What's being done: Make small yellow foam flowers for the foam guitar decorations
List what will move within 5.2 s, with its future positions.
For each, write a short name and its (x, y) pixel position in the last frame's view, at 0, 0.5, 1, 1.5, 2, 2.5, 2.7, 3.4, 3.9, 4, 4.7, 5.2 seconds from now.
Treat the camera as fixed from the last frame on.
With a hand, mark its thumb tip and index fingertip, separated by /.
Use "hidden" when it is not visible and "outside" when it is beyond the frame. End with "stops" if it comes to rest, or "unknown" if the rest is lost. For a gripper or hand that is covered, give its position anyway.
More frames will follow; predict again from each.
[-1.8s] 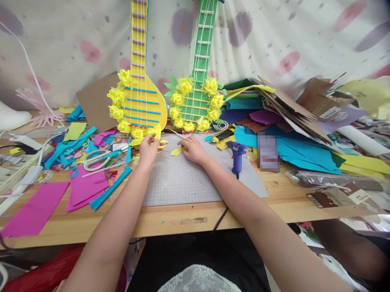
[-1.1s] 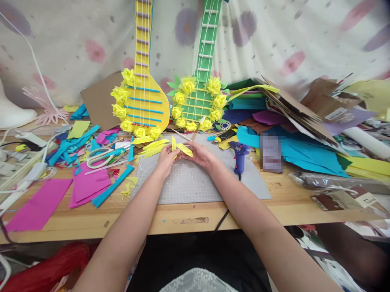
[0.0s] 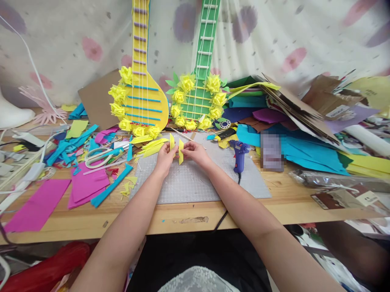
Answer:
yellow foam strip: (181, 152) (180, 151) (180, 151) (182, 151) (183, 145) (184, 145) (185, 143) (187, 143) (186, 147) (185, 147) (186, 147) (182, 147)
yellow foam strip: (172, 144) (177, 148) (179, 151) (181, 151) (183, 145) (184, 145) (185, 143) (186, 143) (186, 147) (185, 147) (185, 147) (179, 147)
left hand: (179, 145)/(175, 144) (178, 145)/(179, 146) (181, 147)/(182, 148) (185, 148)/(183, 150) (184, 150)/(185, 154) (187, 151)/(185, 155) (186, 148)/(185, 153) (186, 150)/(186, 155) (185, 153)/(185, 158) (185, 153)/(184, 158) (180, 144)/(177, 145) (177, 149)/(169, 144)
right hand: (180, 150)/(184, 148) (180, 151)/(183, 146) (181, 150)/(184, 145) (180, 144)/(185, 147) (183, 143)/(187, 146) (184, 143)/(188, 146) (184, 143)/(188, 146) (183, 144)/(187, 147) (188, 139)/(193, 143) (189, 139)/(194, 143) (191, 139)/(197, 143) (189, 144)/(195, 147)

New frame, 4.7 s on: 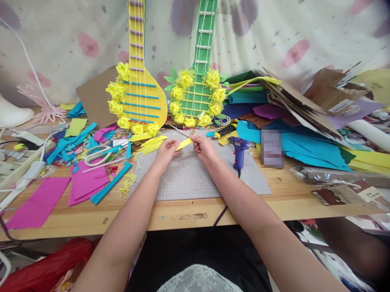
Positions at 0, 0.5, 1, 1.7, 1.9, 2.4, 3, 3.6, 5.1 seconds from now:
yellow foam strip: (183, 144) (178, 144) (172, 140) hidden hidden hidden hidden hidden hidden
yellow foam strip: hidden hidden hidden hidden (159, 139) (162, 132) (184, 144) (184, 149) (185, 143)
left hand: (178, 141)/(176, 142) (176, 146)/(167, 141) (172, 141)/(164, 135) (166, 137)/(167, 130) (159, 143)/(156, 139) (163, 137)/(159, 137) (185, 145)/(182, 148) (184, 144)/(179, 142) (185, 144)/(185, 140)
right hand: (190, 136)/(196, 140) (188, 141)/(194, 144) (187, 145)/(189, 149) (192, 139)/(191, 145) (192, 139)/(191, 144) (190, 137)/(189, 141) (187, 137)/(187, 141) (186, 138)/(188, 141) (187, 136)/(190, 140)

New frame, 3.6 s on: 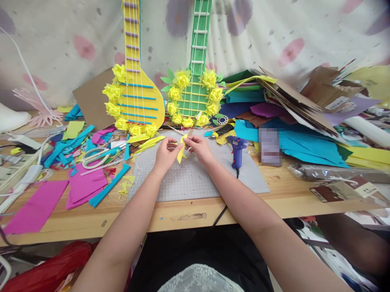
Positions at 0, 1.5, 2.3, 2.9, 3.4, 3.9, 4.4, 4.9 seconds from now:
yellow foam strip: (182, 149) (182, 144) (180, 144) (181, 144) (181, 147) (181, 144) (183, 142) (183, 141)
left hand: (182, 145)/(177, 143) (183, 145)/(183, 141) (179, 143)/(183, 142) (182, 144)/(184, 142) (181, 143)/(184, 145) (182, 143)/(185, 146) (184, 146)/(185, 151) (184, 146)/(182, 154)
right hand: (184, 139)/(186, 142) (184, 137)/(188, 140) (186, 141)/(182, 134) (183, 139)/(183, 135) (185, 139)/(189, 137) (185, 137)/(189, 137) (182, 141)/(186, 144) (183, 141)/(186, 143)

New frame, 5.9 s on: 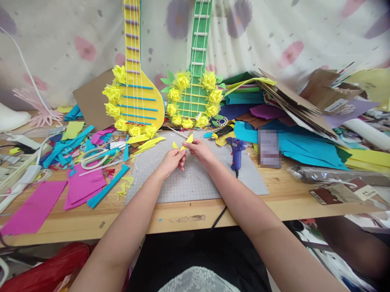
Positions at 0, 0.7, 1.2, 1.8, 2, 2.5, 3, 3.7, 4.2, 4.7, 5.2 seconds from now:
yellow foam strip: (177, 148) (178, 150) (178, 150) (175, 148) (175, 145) (175, 146) (176, 146) (171, 145) (166, 141) (168, 145) (178, 144)
yellow foam strip: (187, 142) (181, 139) (190, 141) (182, 147) (185, 145) (182, 143) (178, 147) (180, 141) (173, 155) (181, 144) (179, 144)
left hand: (187, 150)/(187, 156) (180, 145)/(184, 150) (178, 145)/(171, 141) (177, 147)/(169, 139) (177, 144)/(168, 138) (175, 145)/(173, 138) (175, 138)/(181, 139) (175, 142)/(178, 136) (165, 135)/(169, 132) (171, 137)/(175, 135) (180, 139)/(186, 138)
right hand: (182, 143)/(186, 146) (184, 140)/(187, 144) (189, 144)/(194, 145) (183, 149)/(187, 150) (185, 148)/(186, 148) (183, 146)/(185, 144) (177, 148)/(178, 147) (180, 144)/(181, 140) (175, 157)/(175, 156) (181, 145)/(182, 145) (179, 144)/(181, 144)

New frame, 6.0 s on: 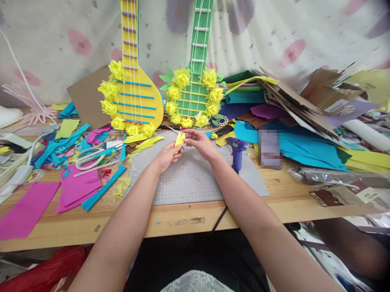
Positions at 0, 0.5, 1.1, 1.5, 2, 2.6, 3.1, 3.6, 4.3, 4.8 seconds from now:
yellow foam strip: (179, 141) (181, 143) (182, 143) (182, 146) (180, 139) (184, 142) (181, 149) (180, 146) (185, 139) (184, 138)
yellow foam strip: (180, 140) (181, 143) (182, 143) (182, 146) (180, 139) (184, 141) (181, 149) (180, 146) (185, 139) (184, 138)
right hand: (184, 141)/(183, 132) (186, 139)/(184, 132) (185, 139)/(186, 138) (182, 140)/(185, 136) (179, 142)/(180, 144) (177, 142)/(181, 145) (181, 136)/(181, 141) (179, 139)/(180, 146) (187, 133)/(190, 141) (185, 134)/(188, 139)

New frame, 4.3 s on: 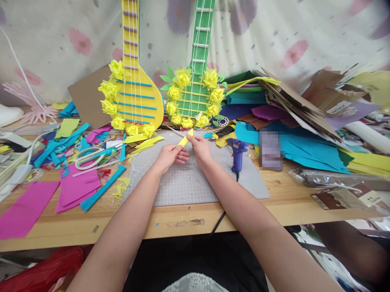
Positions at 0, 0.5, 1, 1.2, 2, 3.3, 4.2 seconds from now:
yellow foam strip: (185, 140) (185, 138) (175, 150) (167, 145) (133, 137) (143, 141) (162, 146)
yellow foam strip: (185, 140) (185, 138) (175, 150) (167, 145) (133, 137) (148, 137) (170, 148)
yellow foam strip: hidden hidden hidden hidden (152, 140) (161, 139) (181, 149)
left hand: (183, 146)/(186, 151) (184, 146)/(186, 151) (183, 143)/(185, 149) (174, 136)/(176, 142) (133, 130)/(137, 129) (143, 129)/(145, 130) (170, 141)/(171, 147)
right hand: (187, 133)/(191, 142) (185, 135)/(189, 140) (176, 148)/(178, 150) (178, 143)/(178, 140) (158, 135)/(156, 137) (168, 139)/(165, 135) (192, 146)/(188, 145)

